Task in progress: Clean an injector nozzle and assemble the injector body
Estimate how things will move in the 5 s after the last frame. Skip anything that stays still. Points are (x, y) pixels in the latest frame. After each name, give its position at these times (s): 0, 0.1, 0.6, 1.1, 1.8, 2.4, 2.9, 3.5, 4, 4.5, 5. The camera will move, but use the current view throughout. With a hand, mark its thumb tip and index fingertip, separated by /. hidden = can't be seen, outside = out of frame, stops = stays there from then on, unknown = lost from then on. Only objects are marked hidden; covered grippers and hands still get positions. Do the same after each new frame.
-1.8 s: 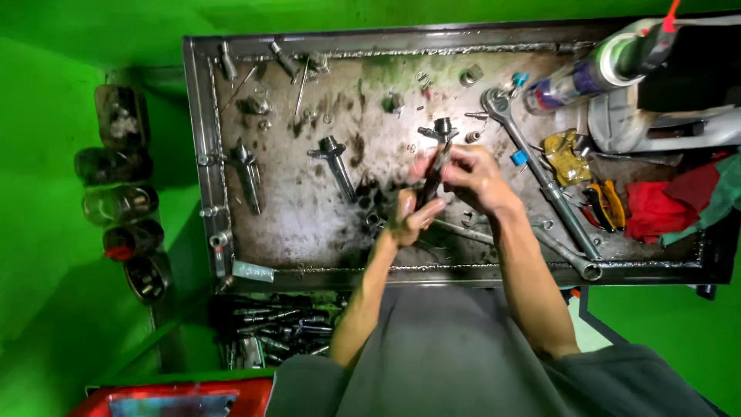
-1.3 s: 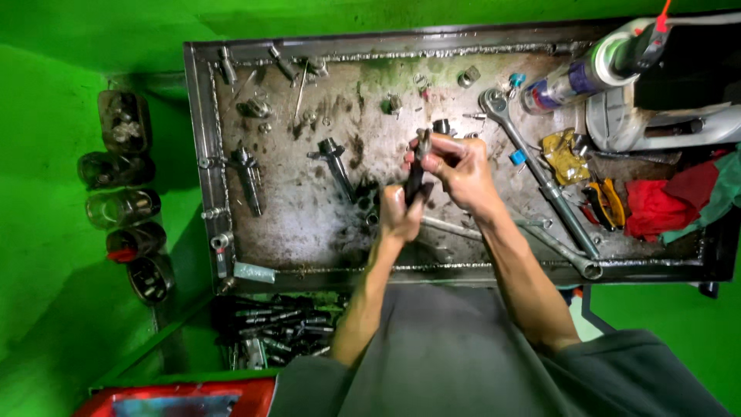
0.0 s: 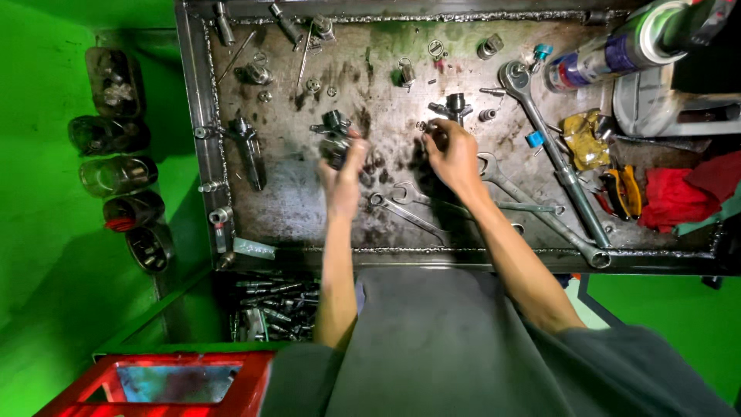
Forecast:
black injector body with nozzle: (340, 151) (357, 158) (372, 152) (400, 163) (409, 162) (405, 158) (410, 154) (440, 137) (456, 107) (440, 106) (445, 100)
small round metal valve piece: (421, 125) (421, 125) (420, 132) (451, 159) (459, 159) (456, 148) (466, 148) (503, 126) (526, 93) (512, 90) (517, 84)
left hand: (357, 152)/(347, 157) (381, 160)/(360, 162) (403, 155)/(389, 158) (427, 180)/(412, 182) (449, 166)/(432, 164) (449, 157)/(430, 156) (461, 151)/(439, 149) (503, 136)/(475, 132) (524, 101)/(494, 100) (506, 99)/(478, 98) (511, 92)/(486, 90)
right hand: (427, 141)/(434, 129) (423, 136)/(430, 125) (420, 138)/(423, 128) (447, 164)/(451, 152) (454, 168)/(453, 151) (452, 160)/(454, 142) (458, 161)/(467, 141) (487, 149)/(504, 134) (503, 121)/(528, 106) (494, 115)/(510, 95) (495, 113)/(509, 91)

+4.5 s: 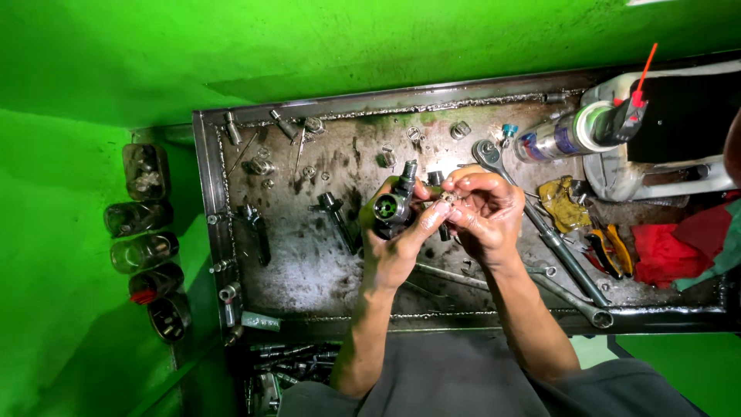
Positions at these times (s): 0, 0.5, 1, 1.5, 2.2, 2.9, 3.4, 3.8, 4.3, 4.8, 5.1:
black injector body with nozzle: (393, 211) (397, 204) (396, 216) (401, 223) (404, 227) (399, 229) (407, 232) (385, 199) (385, 197) (387, 205) (387, 205)
black injector body: (438, 191) (438, 191) (438, 191) (438, 191) (438, 191) (438, 191) (438, 191) (438, 191) (440, 197) (422, 231) (415, 249)
small round metal valve piece: (448, 198) (452, 193) (450, 221) (427, 227) (419, 231) (408, 234) hidden hidden hidden hidden hidden
left hand: (446, 203)/(426, 200) (450, 197)/(432, 193) (403, 220)/(391, 188) (403, 240)/(389, 189) (408, 240)/(396, 193) (403, 248)/(396, 206) (414, 250)/(408, 218) (400, 216)/(381, 196) (390, 205)/(376, 198) (424, 227)/(417, 215) (426, 245)/(409, 224)
right hand: (448, 206)/(461, 188) (450, 203)/(461, 183) (446, 233)/(457, 211) (428, 236)/(431, 223) (427, 235)/(427, 232) (420, 245)/(415, 241) (426, 239)/(422, 236) (439, 216)/(449, 204) (439, 217)/(451, 205) (420, 254)/(430, 235) (425, 254)/(424, 241)

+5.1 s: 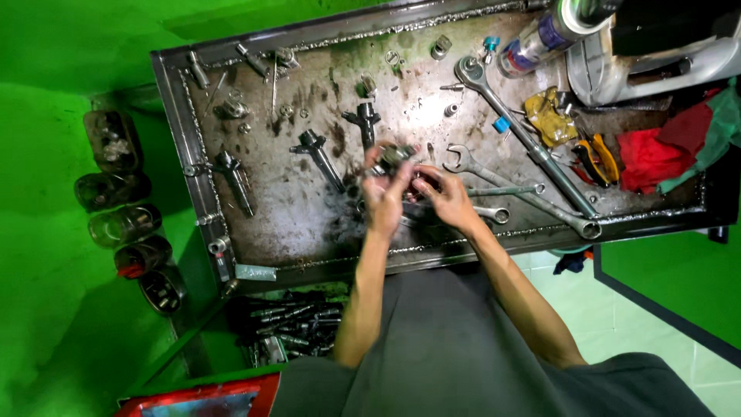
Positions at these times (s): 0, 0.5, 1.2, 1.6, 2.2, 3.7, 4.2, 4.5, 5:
black injector body: (402, 168) (441, 156) (464, 173) (455, 170) (469, 162) (438, 175) (443, 172) stops
spray can with red straw: (551, 32) (551, 32) (551, 32) (551, 32) (551, 32) (487, 200) (486, 199) (500, 198) (501, 196)
left hand: (413, 162)/(394, 143) (403, 160)/(409, 139) (441, 175)/(437, 170) (462, 173)/(453, 188) (470, 165)/(461, 163) (433, 163)/(419, 161) stops
right hand: (413, 182)/(411, 170) (461, 164)/(455, 153) (442, 163)/(450, 152) (449, 168)/(436, 144) (511, 119)/(527, 112) (488, 232)/(473, 191) (487, 226)/(477, 190) (499, 219)/(488, 180) (503, 215)/(490, 176)

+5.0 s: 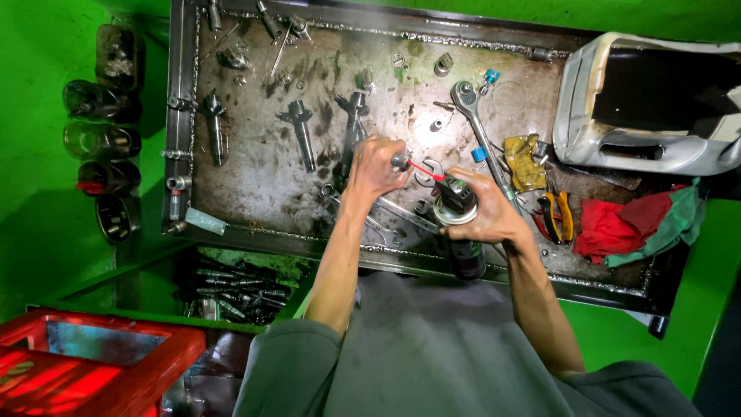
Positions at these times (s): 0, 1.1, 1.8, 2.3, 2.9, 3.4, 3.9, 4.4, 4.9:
black injector body: (397, 161) (397, 162) (400, 161) (400, 162) (396, 162) (384, 173) (394, 155) (376, 149) (386, 147)
spray can with red straw: (457, 217) (456, 222) (458, 221) (458, 221) (481, 204) (542, 104) (527, 102) stops
tiny dark metal spring: (411, 110) (411, 110) (411, 110) (411, 110) (411, 110) (411, 110) (411, 110) (403, 122) (394, 136)
left hand: (404, 169)/(395, 165) (407, 168)/(400, 163) (406, 172)/(400, 166) (406, 171)/(399, 165) (408, 165)/(400, 165) (394, 166)/(397, 178) (414, 152)/(407, 162) (391, 139)/(386, 153) (396, 147)/(388, 153)
right hand: (449, 231)/(447, 190) (450, 237)/(450, 199) (450, 238)/(447, 200) (452, 241)/(448, 199) (457, 225)/(465, 180) (525, 84)/(581, 63) (438, 127)/(439, 117) (409, 129)/(407, 124) (394, 143)/(393, 136)

